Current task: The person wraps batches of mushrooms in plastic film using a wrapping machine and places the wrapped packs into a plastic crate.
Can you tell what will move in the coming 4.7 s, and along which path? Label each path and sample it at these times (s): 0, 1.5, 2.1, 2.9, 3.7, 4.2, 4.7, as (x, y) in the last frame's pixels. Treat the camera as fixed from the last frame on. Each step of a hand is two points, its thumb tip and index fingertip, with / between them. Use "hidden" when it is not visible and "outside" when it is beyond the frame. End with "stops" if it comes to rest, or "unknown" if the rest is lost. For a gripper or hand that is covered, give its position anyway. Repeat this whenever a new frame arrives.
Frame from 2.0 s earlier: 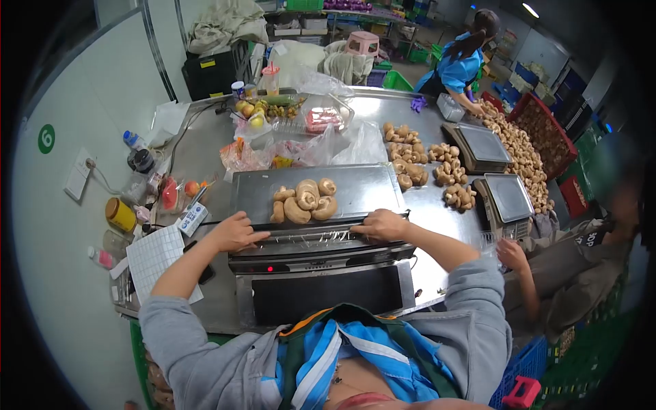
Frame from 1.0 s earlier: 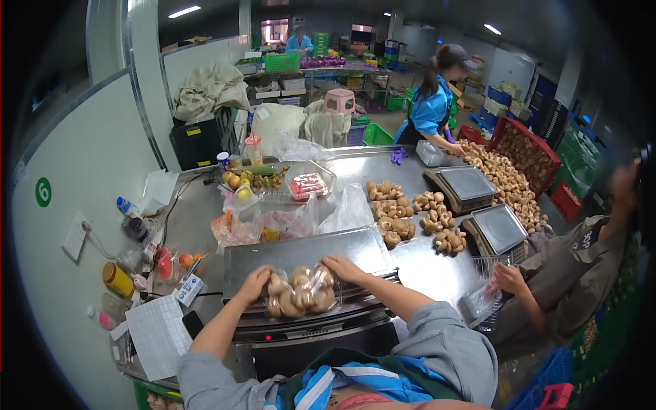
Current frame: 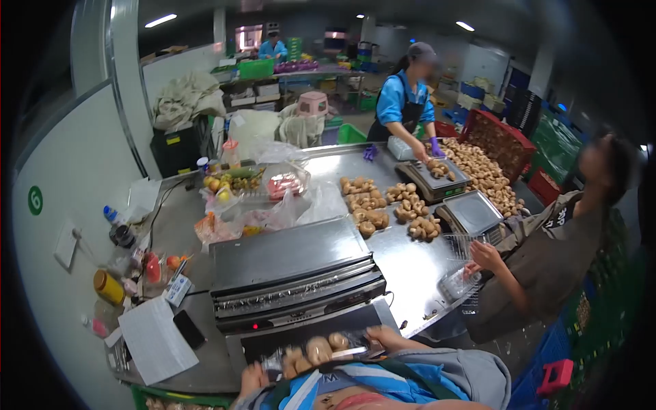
tray of brown mushrooms: (316, 354) outside outside hidden hidden hidden hidden
tray of brown mushrooms: (424, 228) (424, 228) (424, 228) (424, 228) (417, 237) (407, 279) (414, 250)
left hand: (257, 359)/(262, 363) outside outside (374, 344)/(375, 341) (405, 301)/(408, 295) (415, 275)/(392, 263) (419, 251)/(395, 235)
right hand: (363, 334)/(364, 342) outside outside (410, 305)/(408, 297) (416, 233)/(418, 228) (421, 268)/(428, 259) (421, 238)/(431, 229)

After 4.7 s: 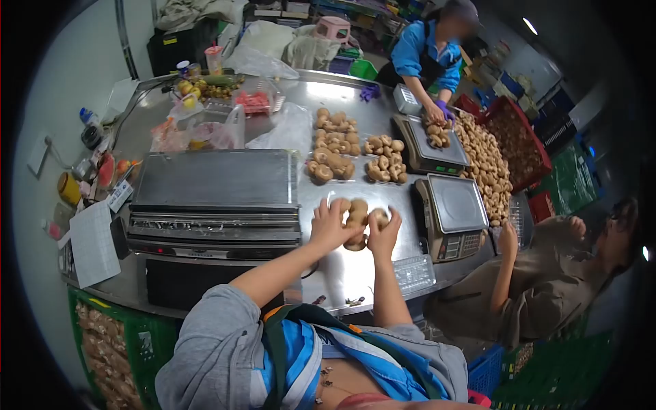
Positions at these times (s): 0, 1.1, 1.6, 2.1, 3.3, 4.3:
tray of brown mushrooms: (358, 224) (189, 184) (189, 184) (189, 184) (184, 196) (203, 296)
left hand: (357, 231)/(337, 200) (129, 218)/(140, 217) (139, 221)/(149, 217) (138, 218)/(150, 219) (159, 176)/(165, 176) (149, 281)/(153, 294)
right hand: (369, 216)/(388, 209) (242, 229)/(231, 220) (225, 223)/(225, 221) (226, 220)/(229, 218) (208, 174)/(208, 172) (248, 293)/(245, 306)

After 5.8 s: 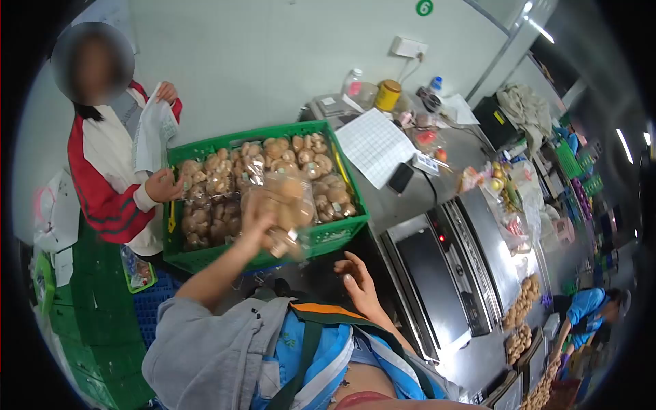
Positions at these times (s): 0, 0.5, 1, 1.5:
tray of brown mushrooms: (281, 212) (223, 218) hidden hidden
left hand: (273, 217)/(265, 199) (222, 213)/(210, 203) (374, 276)/(380, 277) (466, 320)/(467, 319)
right hand: (344, 278)/(348, 254) (416, 189)/(431, 179) (478, 280)/(504, 279) (513, 344)/(516, 342)

